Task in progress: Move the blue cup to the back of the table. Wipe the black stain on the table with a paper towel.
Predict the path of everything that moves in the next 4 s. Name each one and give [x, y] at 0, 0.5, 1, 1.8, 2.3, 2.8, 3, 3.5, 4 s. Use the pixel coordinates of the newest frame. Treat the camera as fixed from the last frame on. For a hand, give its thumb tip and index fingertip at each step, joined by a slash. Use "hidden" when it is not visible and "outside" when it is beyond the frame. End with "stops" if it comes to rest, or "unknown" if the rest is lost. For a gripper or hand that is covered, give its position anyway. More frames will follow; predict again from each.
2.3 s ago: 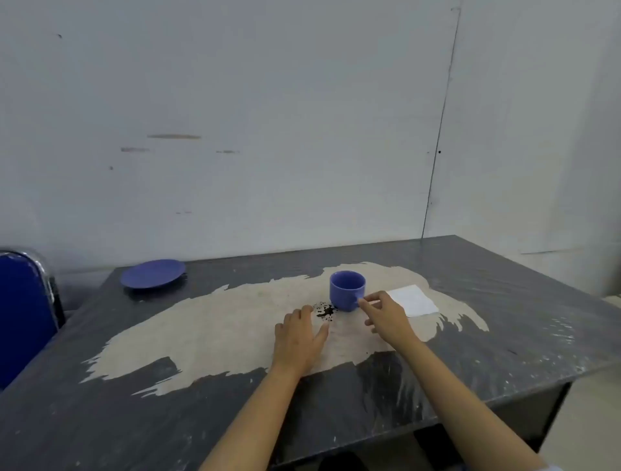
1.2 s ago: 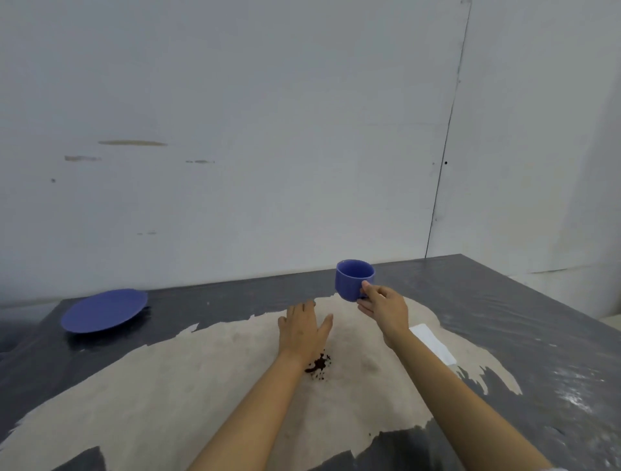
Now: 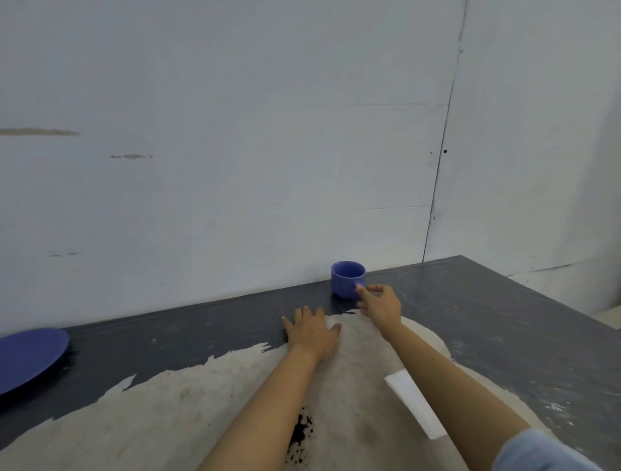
white paper towel: [417, 402] [417, 402] [433, 401] [331, 428] [289, 432] [283, 421] [276, 423] [266, 431] [264, 456]
left hand: [338, 322]/[319, 308] [396, 354]/[381, 355] [393, 374]/[385, 374] [303, 408]/[294, 417] [225, 436]/[230, 431] [217, 443]/[222, 433] stops
right hand: [358, 284]/[369, 289] [402, 326]/[405, 323] [418, 367]/[426, 360] [319, 367]/[315, 363] [306, 401]/[284, 385] [285, 406]/[285, 385] [278, 412]/[278, 388] [274, 421]/[270, 402] [276, 439]/[266, 423]

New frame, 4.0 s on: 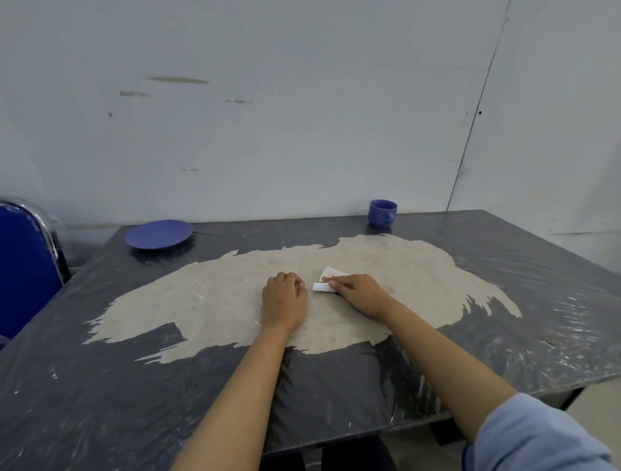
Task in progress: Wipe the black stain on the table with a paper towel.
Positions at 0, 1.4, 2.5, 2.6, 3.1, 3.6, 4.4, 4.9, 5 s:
white paper towel: [330, 280] [342, 288] [342, 294] [342, 295] [342, 298] [348, 298] [334, 286] [347, 281] [343, 279]
right hand: [333, 282]/[324, 279] [343, 290]/[339, 287] [344, 298]/[338, 293] [345, 298]/[338, 293] [352, 307]/[335, 288] [344, 312]/[341, 292] [327, 280]/[324, 279] [336, 277]/[336, 270] [333, 278]/[331, 269]

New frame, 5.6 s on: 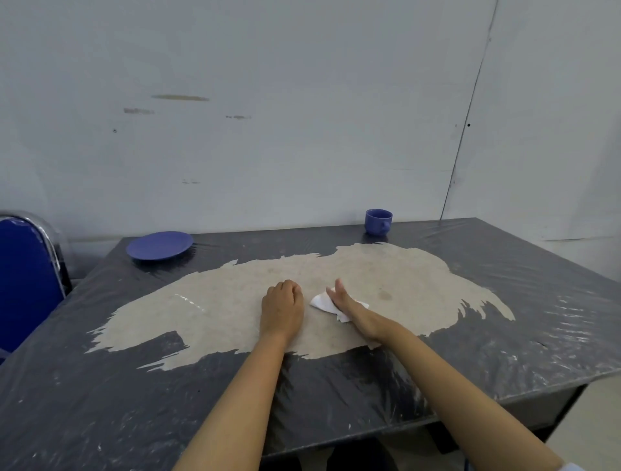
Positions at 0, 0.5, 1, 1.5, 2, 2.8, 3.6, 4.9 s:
white paper towel: [333, 305] [349, 302] [348, 301] [357, 299] [340, 297] [358, 298] [350, 307] [336, 312]
left hand: [295, 286]/[297, 292] [348, 299]/[337, 282] [346, 303]/[339, 283] [353, 300]/[352, 282] [335, 297]/[336, 280] [352, 297]/[352, 281] [346, 309]/[346, 293] [325, 299]/[328, 303]
right hand: [335, 281]/[330, 286] [380, 259]/[358, 271] [380, 288]/[377, 280] [384, 289]/[379, 280] [382, 287]/[378, 283] [383, 288]/[379, 279] [379, 285]/[373, 286] [336, 306]/[334, 300]

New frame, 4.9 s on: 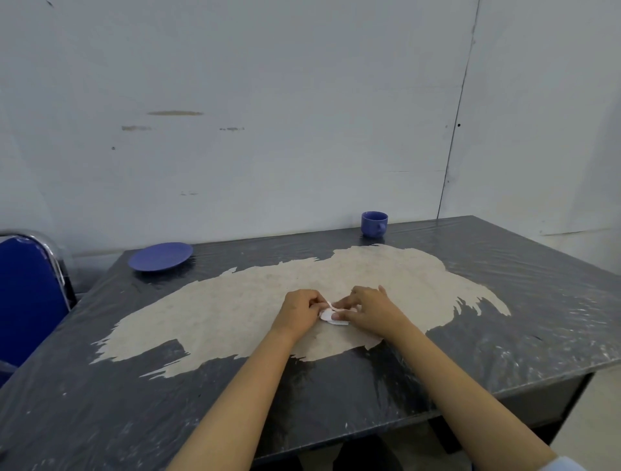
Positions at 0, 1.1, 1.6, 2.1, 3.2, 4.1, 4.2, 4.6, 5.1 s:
white paper towel: [334, 315] [351, 287] [342, 309] [335, 303] [347, 308] [342, 318] stops
left hand: [323, 302]/[326, 306] [301, 289]/[309, 298] [303, 288]/[309, 298] [302, 288]/[309, 300] [310, 293]/[321, 306] [324, 296]/[335, 319] [321, 293]/[336, 321] [304, 286]/[330, 319] [301, 285]/[325, 316]
right hand: [333, 308]/[332, 302] [347, 284]/[349, 283] [341, 303]/[340, 302] [335, 299]/[332, 299] [348, 301]/[342, 301] [350, 310]/[343, 311] [340, 304]/[344, 314] [325, 310]/[343, 320] [327, 320]/[338, 318]

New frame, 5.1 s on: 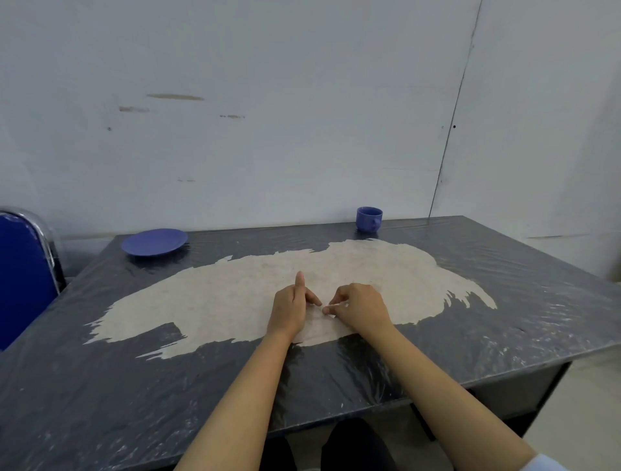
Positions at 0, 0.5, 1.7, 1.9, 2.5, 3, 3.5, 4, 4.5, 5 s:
white paper towel: [335, 308] [334, 310] [343, 309] [346, 310] [344, 313] [334, 312] [327, 323] [362, 277] [354, 276] [336, 286]
right hand: [322, 309]/[333, 307] [344, 311]/[334, 313] [340, 309]/[339, 307] [342, 311]/[343, 310] [348, 317]/[345, 317] [337, 311]/[330, 311] [326, 324]/[325, 320] [356, 271]/[364, 278] [345, 270]/[350, 272] [326, 284]/[329, 282]

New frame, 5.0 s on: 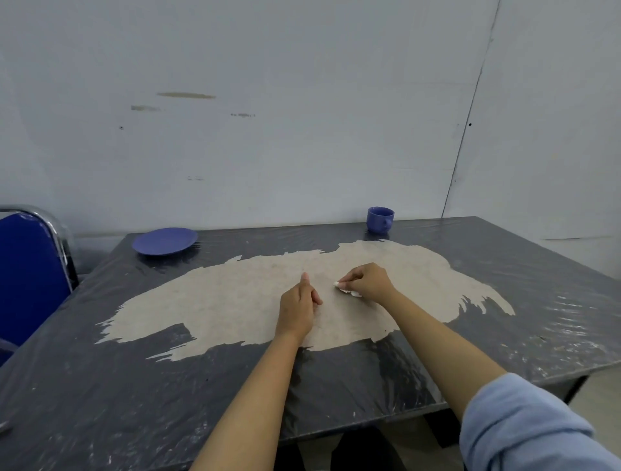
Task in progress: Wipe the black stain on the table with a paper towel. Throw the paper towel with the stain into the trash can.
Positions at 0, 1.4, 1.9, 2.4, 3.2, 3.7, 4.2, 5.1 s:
white paper towel: [346, 288] [338, 315] [346, 323] [379, 285] [480, 282] [597, 335] outside outside
left hand: [303, 273]/[320, 303] [279, 268]/[302, 298] [294, 273]/[321, 303] [346, 272]/[375, 303] [471, 295]/[465, 285] [585, 334]/[583, 328] outside [549, 461]/[525, 444]
right hand: [336, 286]/[339, 284] [329, 311]/[334, 310] [343, 318]/[336, 319] [383, 280]/[375, 282] [490, 280]/[480, 277] [609, 339]/[592, 328] outside outside

